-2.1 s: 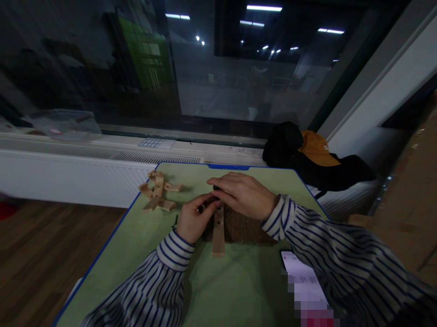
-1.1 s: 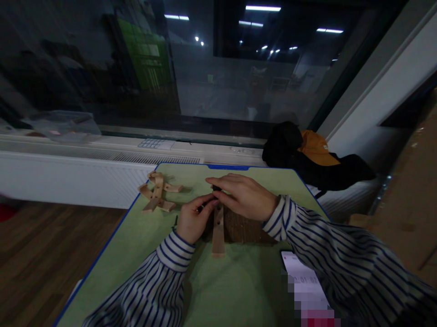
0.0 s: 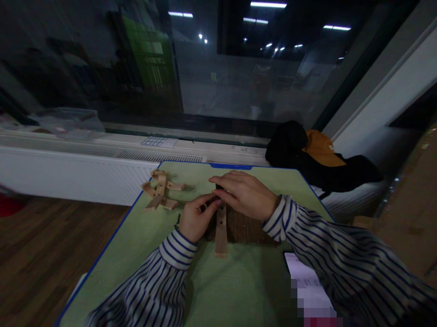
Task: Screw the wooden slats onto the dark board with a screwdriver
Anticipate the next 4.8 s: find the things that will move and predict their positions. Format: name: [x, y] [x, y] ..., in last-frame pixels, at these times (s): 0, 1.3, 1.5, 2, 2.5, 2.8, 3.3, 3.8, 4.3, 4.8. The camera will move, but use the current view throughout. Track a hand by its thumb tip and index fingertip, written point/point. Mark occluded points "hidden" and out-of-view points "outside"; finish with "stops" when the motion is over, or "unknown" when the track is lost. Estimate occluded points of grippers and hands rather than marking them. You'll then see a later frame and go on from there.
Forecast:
left hand: [219, 201]/[221, 195] [219, 200]/[220, 195] [219, 201]/[220, 196] [218, 201]/[220, 195] [219, 201]/[219, 196] [219, 201]/[220, 195] [212, 209]/[215, 200] [219, 218]/[220, 206] [220, 218]/[220, 212] [219, 219]/[220, 212]

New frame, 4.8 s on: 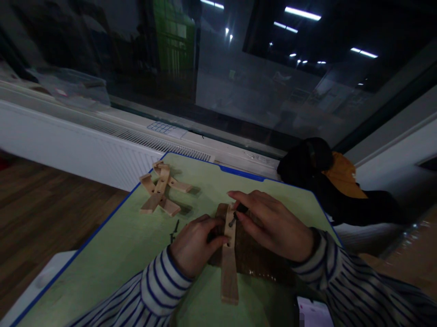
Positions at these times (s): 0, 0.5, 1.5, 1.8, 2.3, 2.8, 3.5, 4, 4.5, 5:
left hand: [226, 238]/[226, 228] [233, 220]/[228, 212] [233, 216]/[231, 212] [235, 217]/[234, 214] [232, 217]/[230, 214] [234, 219]/[232, 212] [233, 218]/[234, 214] [232, 216]/[233, 212] [231, 218]/[230, 211] [234, 218]/[235, 213]

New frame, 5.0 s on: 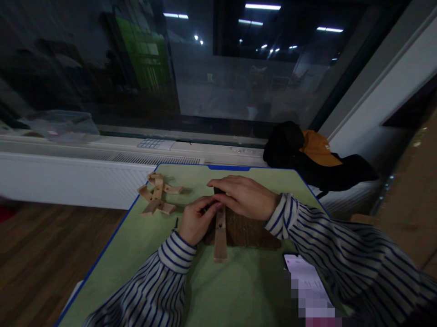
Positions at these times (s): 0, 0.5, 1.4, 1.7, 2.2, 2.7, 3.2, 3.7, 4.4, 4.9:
left hand: [219, 204]/[221, 200] [211, 200]/[217, 194] [216, 205]/[216, 198] [218, 203]/[218, 201] [219, 203]/[222, 202] [219, 204]/[220, 203] [219, 205]/[218, 204] [220, 204]/[222, 205] [220, 205]/[223, 204] [219, 209]/[214, 208]

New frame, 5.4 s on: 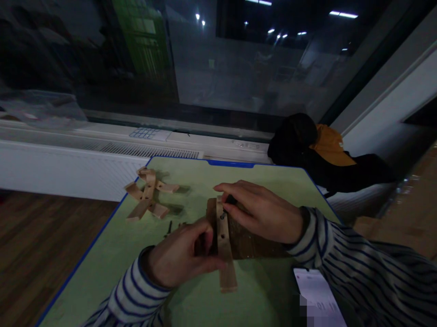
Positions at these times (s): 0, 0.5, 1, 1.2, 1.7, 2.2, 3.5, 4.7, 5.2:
left hand: [226, 260]/[208, 247] [228, 321]/[239, 271] [231, 311]/[238, 278] [231, 311]/[237, 278] [234, 308]/[238, 275] [235, 311]/[239, 274] [220, 209]/[219, 204] [222, 209]/[225, 211] [221, 210]/[223, 212]
right hand: [227, 207]/[214, 189] [227, 206]/[213, 190] [227, 205]/[214, 189] [227, 204]/[214, 188] [228, 204]/[214, 188] [227, 203]/[215, 187] [216, 205]/[210, 185] [224, 204]/[213, 189] [224, 207]/[212, 190]

